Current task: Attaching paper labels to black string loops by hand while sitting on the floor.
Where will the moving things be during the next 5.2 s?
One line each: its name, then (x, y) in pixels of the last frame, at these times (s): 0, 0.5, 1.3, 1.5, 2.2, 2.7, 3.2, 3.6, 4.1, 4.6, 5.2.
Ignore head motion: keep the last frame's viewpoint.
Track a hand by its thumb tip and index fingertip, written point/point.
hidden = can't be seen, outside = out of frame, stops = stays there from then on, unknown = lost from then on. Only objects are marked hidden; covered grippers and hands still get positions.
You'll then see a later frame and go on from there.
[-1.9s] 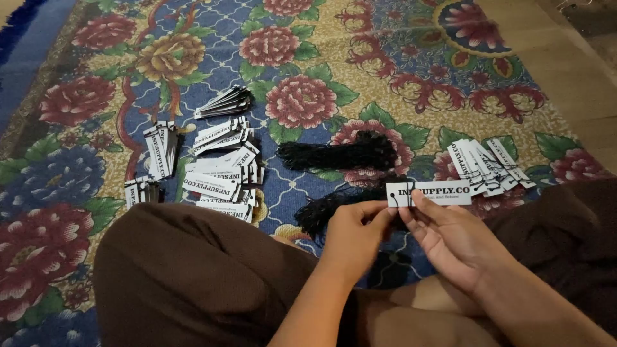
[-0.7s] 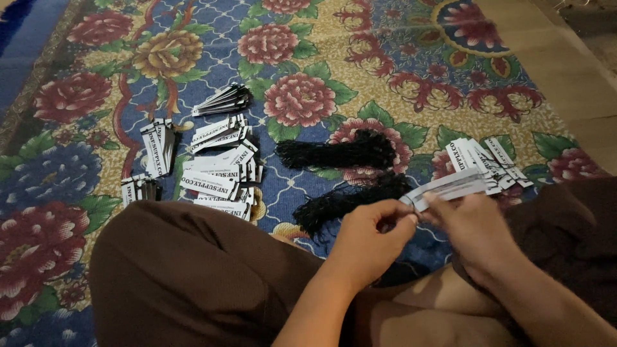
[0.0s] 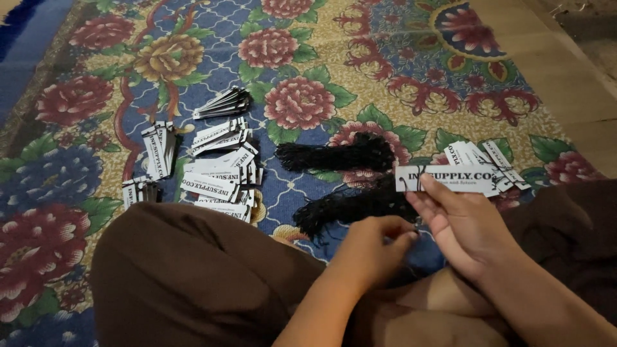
white paper label with black string: (443, 179) (413, 209) (432, 203) (422, 209) (429, 197) (421, 194) (487, 167) (482, 162) stops
white paper label with black string: (209, 187) (209, 187) (209, 187) (209, 187) (209, 187) (209, 187) (209, 187) (209, 187) (209, 187) (222, 180) (237, 172)
left hand: (409, 240)/(409, 235) (392, 212)/(393, 212) (401, 220)/(404, 217) (375, 202)/(376, 200) (398, 224)/(395, 232) (397, 219)/(382, 230) (386, 212)/(379, 223) (379, 213)/(376, 221) (327, 179)/(325, 183) (221, 186)/(226, 178) (225, 181)/(220, 173)
right hand: (434, 183)/(421, 187) (403, 230)/(392, 228) (419, 214)/(411, 223) (412, 224)/(400, 226) (417, 207)/(412, 201) (413, 213)/(407, 212) (477, 180)/(480, 167) (478, 176)/(486, 172) (500, 160)/(500, 152) (422, 203)/(415, 183) (422, 208)/(417, 187)

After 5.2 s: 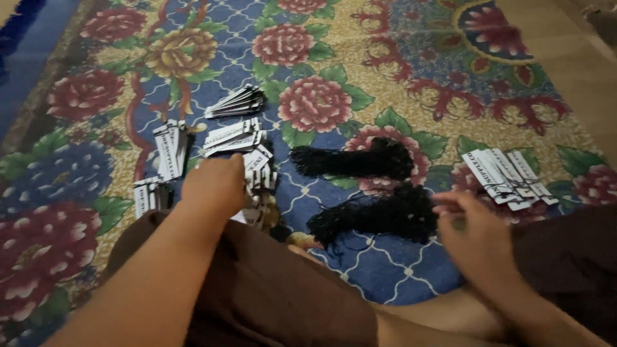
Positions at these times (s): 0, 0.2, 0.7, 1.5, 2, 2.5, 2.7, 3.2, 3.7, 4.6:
white paper label with black string: (250, 180) (255, 178) (351, 217) (401, 282) (412, 278) (394, 292) (394, 283) (429, 274) (429, 254) (464, 278)
left hand: (236, 186)/(230, 177) (251, 188)/(246, 165) (358, 219)/(344, 195) (408, 267)/(375, 236) (424, 261)/(389, 238) (378, 235)/(374, 234) (371, 224)/(372, 230) (399, 234)/(397, 231) (392, 225)/(379, 227) (429, 262)/(422, 257)
right hand: (446, 220)/(440, 197) (450, 211)/(447, 200) (445, 231)/(442, 225) (432, 247)/(442, 247) (429, 246)/(424, 232) (433, 244)/(432, 226) (433, 240)/(431, 229) (430, 248)/(430, 239) (405, 275)/(409, 268) (440, 230)/(423, 227)

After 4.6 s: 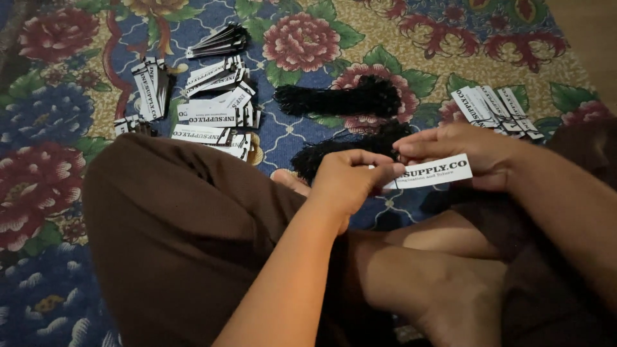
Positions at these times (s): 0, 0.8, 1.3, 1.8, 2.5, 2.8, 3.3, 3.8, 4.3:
white paper label with black string: (424, 173) (416, 164) (391, 167) (441, 188) (394, 138) (405, 119) (479, 116) (470, 113) (477, 115)
left hand: (397, 170)/(393, 170) (385, 153)/(371, 147) (370, 161)/(357, 155) (411, 174)/(411, 177) (374, 143)/(356, 144) (388, 144)/(378, 146) (372, 147)/(366, 146) (336, 145)/(322, 134) (228, 145)/(231, 140)
right hand: (412, 149)/(399, 154) (417, 179)/(399, 165) (404, 190)/(403, 196) (435, 165)/(424, 170) (380, 158)/(378, 154) (407, 133)/(403, 136) (496, 129)/(499, 118) (490, 111)/(483, 97) (465, 115)/(465, 103)

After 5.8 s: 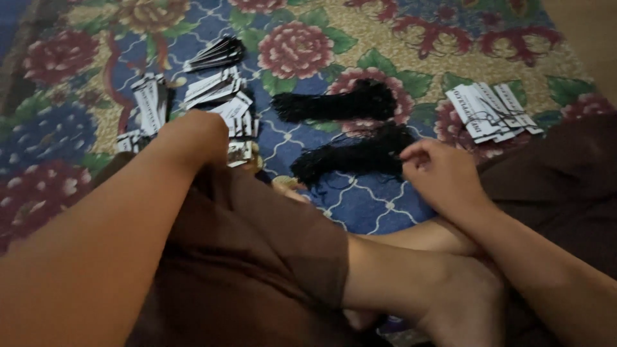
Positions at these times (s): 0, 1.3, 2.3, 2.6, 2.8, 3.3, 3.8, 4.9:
white paper label with black string: hidden (335, 148) (383, 161) (385, 150) (391, 142) (417, 175) (417, 154) (433, 179)
left hand: (215, 146)/(219, 151) (320, 138)/(312, 112) (366, 164)/(366, 171) (368, 162)/(358, 162) (369, 155)/(356, 152) (394, 180)/(386, 171) (391, 159)/(384, 148) (398, 179)/(405, 167)
right hand: (409, 168)/(408, 163) (401, 167)/(405, 165) (383, 190)/(374, 183) (384, 203)/(375, 195) (380, 192)/(376, 183) (412, 162)/(399, 150) (407, 169)/(392, 155) (429, 155)/(418, 158)

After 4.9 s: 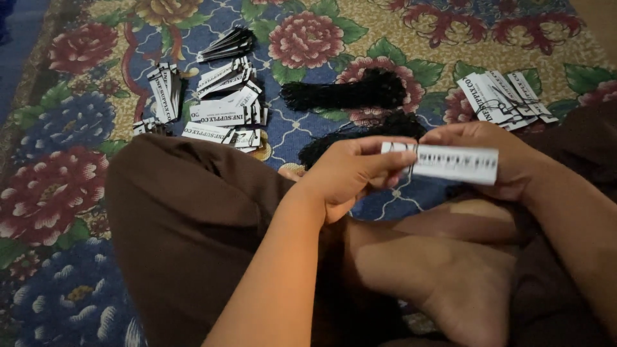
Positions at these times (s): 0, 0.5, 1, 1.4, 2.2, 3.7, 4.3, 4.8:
white paper label with black string: (441, 162) (394, 122) (394, 121) (407, 117) (492, 99) (482, 101) stops
white paper label with black string: (208, 133) (208, 133) (208, 133) (208, 133) (208, 133) hidden (316, 120) (372, 159)
left hand: (406, 159)/(413, 149) (379, 134)/(369, 130) (390, 148)/(380, 140) (400, 149)/(390, 137) (398, 151)/(389, 135) (229, 121)/(226, 103) (326, 105)/(300, 86) (359, 145)/(352, 150)
right hand: (438, 142)/(427, 146) (401, 147)/(396, 153) (404, 149)/(402, 151) (403, 143)/(405, 143) (502, 111)/(516, 113) (427, 134)/(424, 122) (378, 156)/(374, 164) (375, 154)/(374, 152)

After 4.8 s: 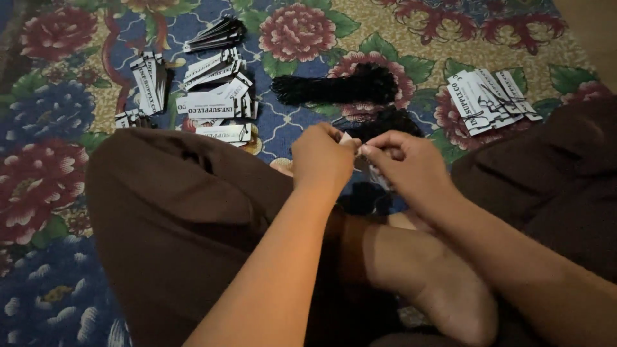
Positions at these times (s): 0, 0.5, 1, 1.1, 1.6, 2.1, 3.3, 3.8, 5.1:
white paper label with black string: (364, 157) (369, 142) (375, 144) (379, 140) (394, 112) (416, 172) (430, 177) (434, 170) (406, 133)
left hand: (351, 143)/(344, 147) (362, 143)/(349, 146) (356, 141)/(348, 142) (357, 138)/(348, 138) (365, 120)/(360, 121) (387, 162)/(389, 162) (398, 166)/(399, 164) (402, 163)/(399, 166) (384, 131)/(374, 129)
right hand: (367, 152)/(366, 150) (370, 162)/(370, 161) (387, 168)/(384, 166) (396, 160)/(395, 158) (368, 171)/(363, 171) (431, 117)/(413, 113) (422, 153)/(408, 146) (428, 141)/(407, 135) (401, 155)/(400, 152)

